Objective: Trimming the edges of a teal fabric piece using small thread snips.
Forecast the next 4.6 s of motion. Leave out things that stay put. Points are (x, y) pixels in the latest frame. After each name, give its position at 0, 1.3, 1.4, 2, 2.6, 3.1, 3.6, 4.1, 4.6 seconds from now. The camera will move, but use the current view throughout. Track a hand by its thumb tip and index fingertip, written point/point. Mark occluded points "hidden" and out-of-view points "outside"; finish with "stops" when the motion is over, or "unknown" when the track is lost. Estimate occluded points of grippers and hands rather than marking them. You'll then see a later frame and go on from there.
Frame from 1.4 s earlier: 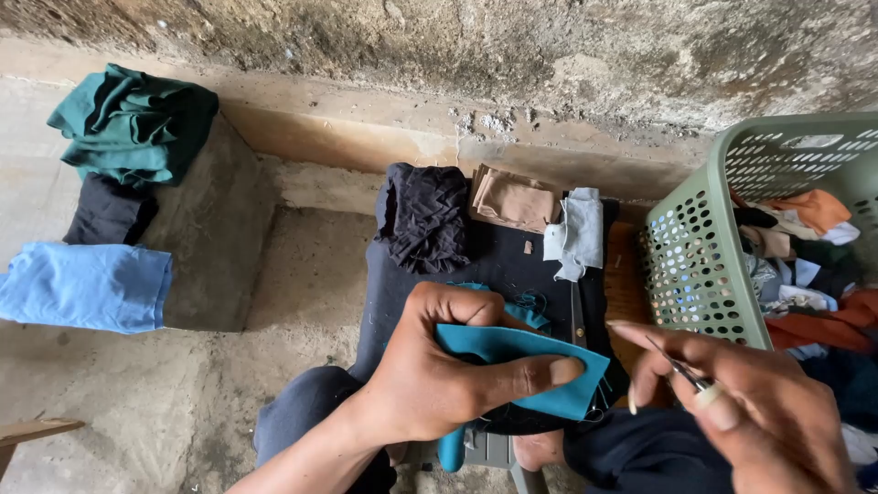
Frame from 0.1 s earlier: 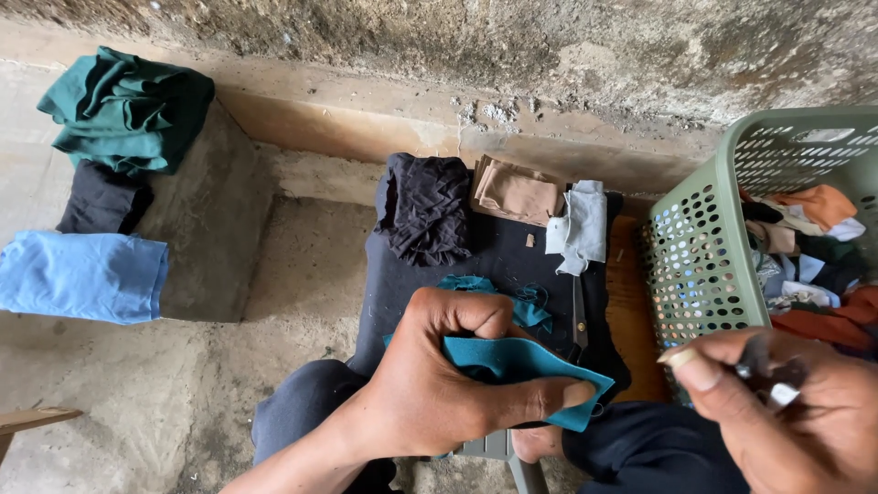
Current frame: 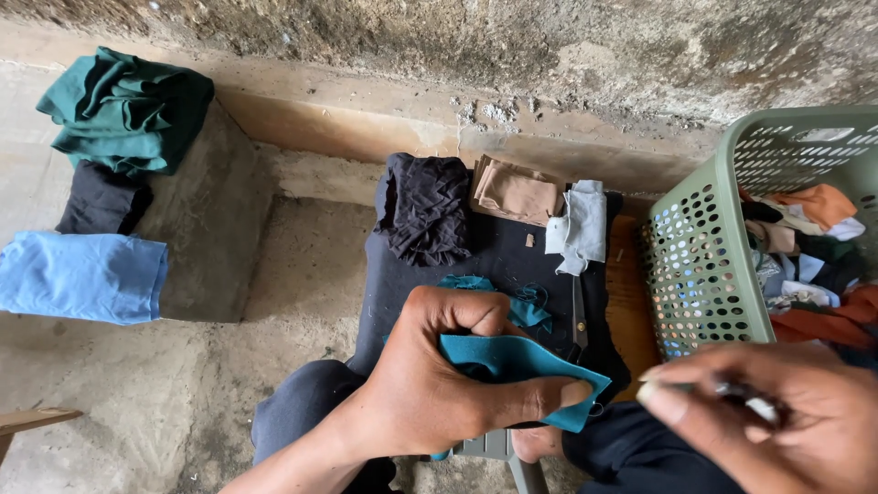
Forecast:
small metal thread snips: (744, 395) (673, 398) (674, 396) (675, 402) (677, 406) stops
left hand: (589, 389)/(461, 371) (587, 381)/(473, 371) (586, 381)/(473, 371) (588, 383)/(474, 373) (588, 385)/(472, 370) (588, 383)/(474, 373) (595, 387)/(474, 376) (595, 387)/(470, 371) (602, 393)/(497, 400)
right hand: (655, 395)/(654, 375) (635, 365)/(678, 446) (634, 365)/(673, 445) (631, 369)/(669, 448) (635, 375)/(629, 426) (635, 381)/(607, 385) (635, 381)/(617, 398) (639, 369)/(678, 439) (631, 386)/(610, 394)

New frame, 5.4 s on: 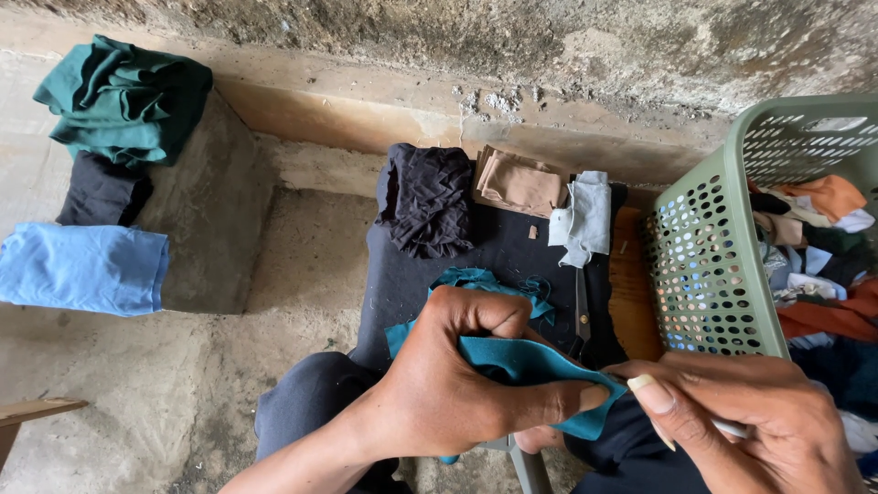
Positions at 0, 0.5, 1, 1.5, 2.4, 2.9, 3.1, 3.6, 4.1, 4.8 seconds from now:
left hand: (608, 391)/(499, 399) (607, 391)/(496, 394) (613, 398)/(506, 409) (613, 402)/(503, 404) (611, 399)/(503, 397) (612, 401)/(502, 398) (611, 403)/(494, 391) (614, 402)/(494, 389) (614, 400)/(500, 401) (604, 405)/(477, 365)
right hand: (638, 375)/(630, 405) (642, 381)/(623, 359) (631, 379)/(603, 385) (634, 385)/(612, 356) (633, 380)/(608, 375) (629, 380)/(596, 374) (628, 382)/(603, 372) (628, 383)/(598, 371) (630, 381)/(610, 366) (631, 380)/(648, 399)

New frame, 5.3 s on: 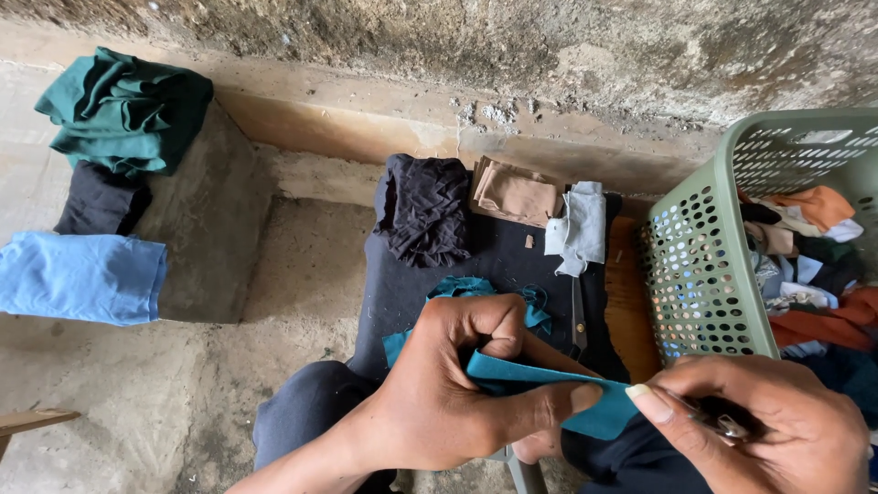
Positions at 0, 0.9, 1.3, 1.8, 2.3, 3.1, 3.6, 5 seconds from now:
teal fabric piece: (546, 377) (543, 391) stops
small metal thread snips: (711, 420) (673, 420) (673, 422) (671, 421) (672, 422) (669, 424) (668, 425) (662, 425)
left hand: (589, 395)/(484, 365) (595, 411)/(493, 401) (596, 411)/(500, 410) (598, 411)/(506, 415) (596, 413)/(505, 412) (599, 414)/(501, 418) (601, 414)/(504, 418) (603, 422)/(497, 406)
right hand: (638, 380)/(659, 394) (624, 391)/(589, 379) (622, 395)/(587, 377) (620, 394)/(585, 376) (618, 398)/(587, 375) (619, 397)/(589, 368) (617, 393)/(588, 384) (611, 393)/(587, 379)

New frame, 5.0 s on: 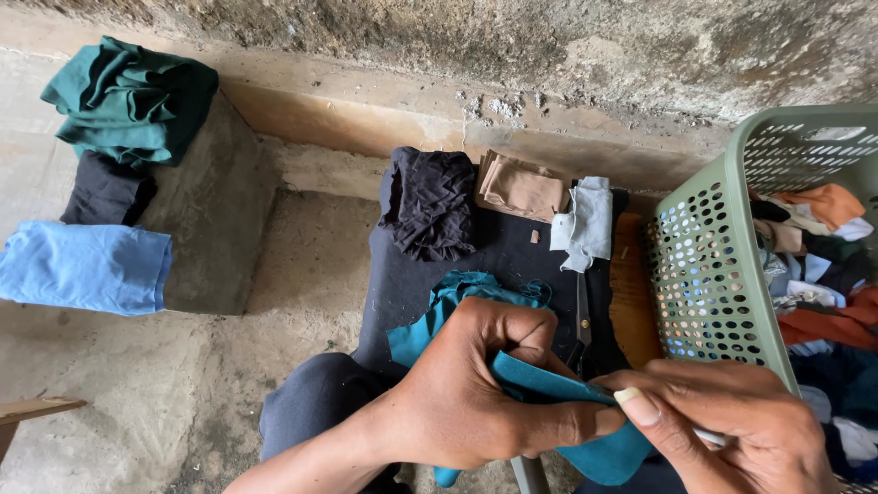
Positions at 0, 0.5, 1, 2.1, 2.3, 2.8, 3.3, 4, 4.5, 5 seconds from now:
small metal thread snips: (672, 419) (669, 417) (667, 418) (710, 407) (721, 402) (693, 380) (680, 413) stops
left hand: (616, 413)/(509, 396) (619, 414)/(500, 385) (623, 415)/(498, 385) (599, 394)/(490, 356) (598, 392)/(500, 373) (606, 402)/(495, 385) (609, 416)/(500, 380) (607, 416)/(498, 372) (610, 417)/(501, 377) (607, 417)/(501, 385)
right hand: (621, 386)/(596, 372) (620, 390)/(588, 367) (614, 392)/(587, 371) (639, 393)/(671, 418) (655, 391)/(690, 416) (707, 376)/(665, 334) (627, 383)/(586, 365) (626, 385)/(583, 377) (626, 391)/(588, 389) (627, 386)/(588, 377)

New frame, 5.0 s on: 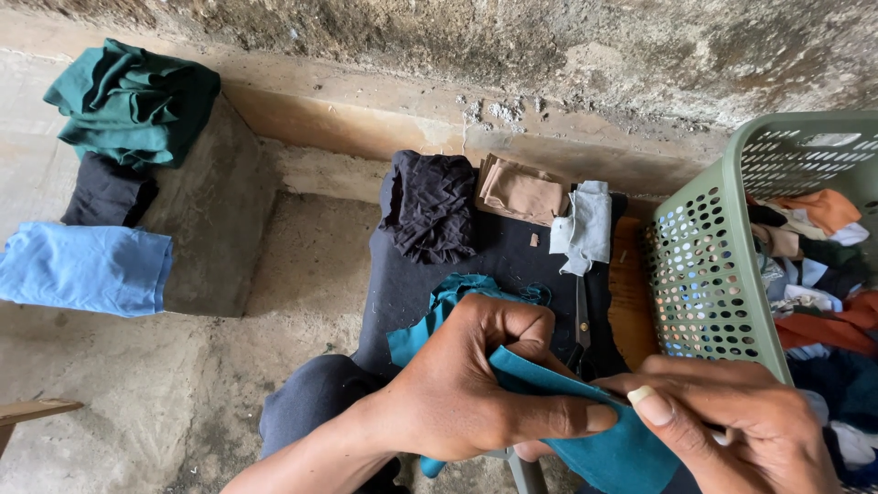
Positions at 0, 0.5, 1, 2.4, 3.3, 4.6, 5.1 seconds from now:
small metal thread snips: (682, 419) (679, 419) (676, 418) (683, 416) (712, 390) (681, 418) (680, 417)
left hand: (609, 418)/(504, 387) (612, 421)/(506, 389) (614, 418)/(507, 387) (611, 407)/(514, 395) (607, 396)/(492, 378) (613, 421)/(509, 412) (612, 421)/(504, 402)
right hand: (627, 389)/(589, 379) (628, 392)/(594, 394) (624, 391)/(588, 373) (617, 407)/(633, 412) (691, 387)/(662, 346) (632, 395)/(588, 395) (628, 394)/(593, 398)

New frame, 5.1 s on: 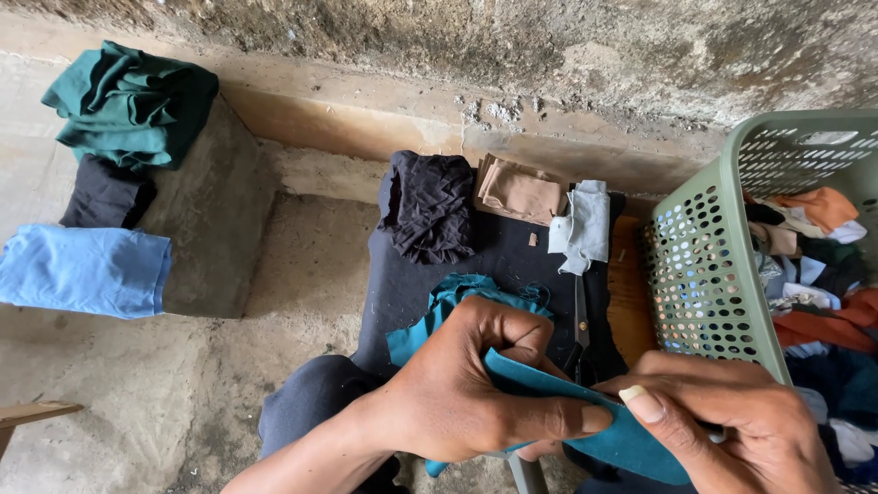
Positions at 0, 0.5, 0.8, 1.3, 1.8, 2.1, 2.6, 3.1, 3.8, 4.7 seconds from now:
small metal thread snips: (678, 416) (675, 416) (673, 416) (675, 415) (674, 416) (640, 403) (711, 419) (712, 418) (693, 418) (686, 427)
left hand: (609, 420)/(501, 402) (606, 421)/(501, 395) (609, 421)/(500, 399) (606, 421)/(496, 390) (605, 420)/(494, 385) (603, 419)/(494, 381) (587, 407)/(590, 400) (601, 417)/(490, 368) (605, 429)/(508, 407) (609, 435)/(487, 375)
right hand: (625, 392)/(591, 397) (627, 394)/(593, 408) (625, 394)/(603, 416) (626, 392)/(582, 393) (628, 397)/(609, 420) (654, 403)/(619, 374) (644, 404)/(658, 418) (660, 416)/(653, 406) (630, 437)/(622, 366) (635, 404)/(580, 393)

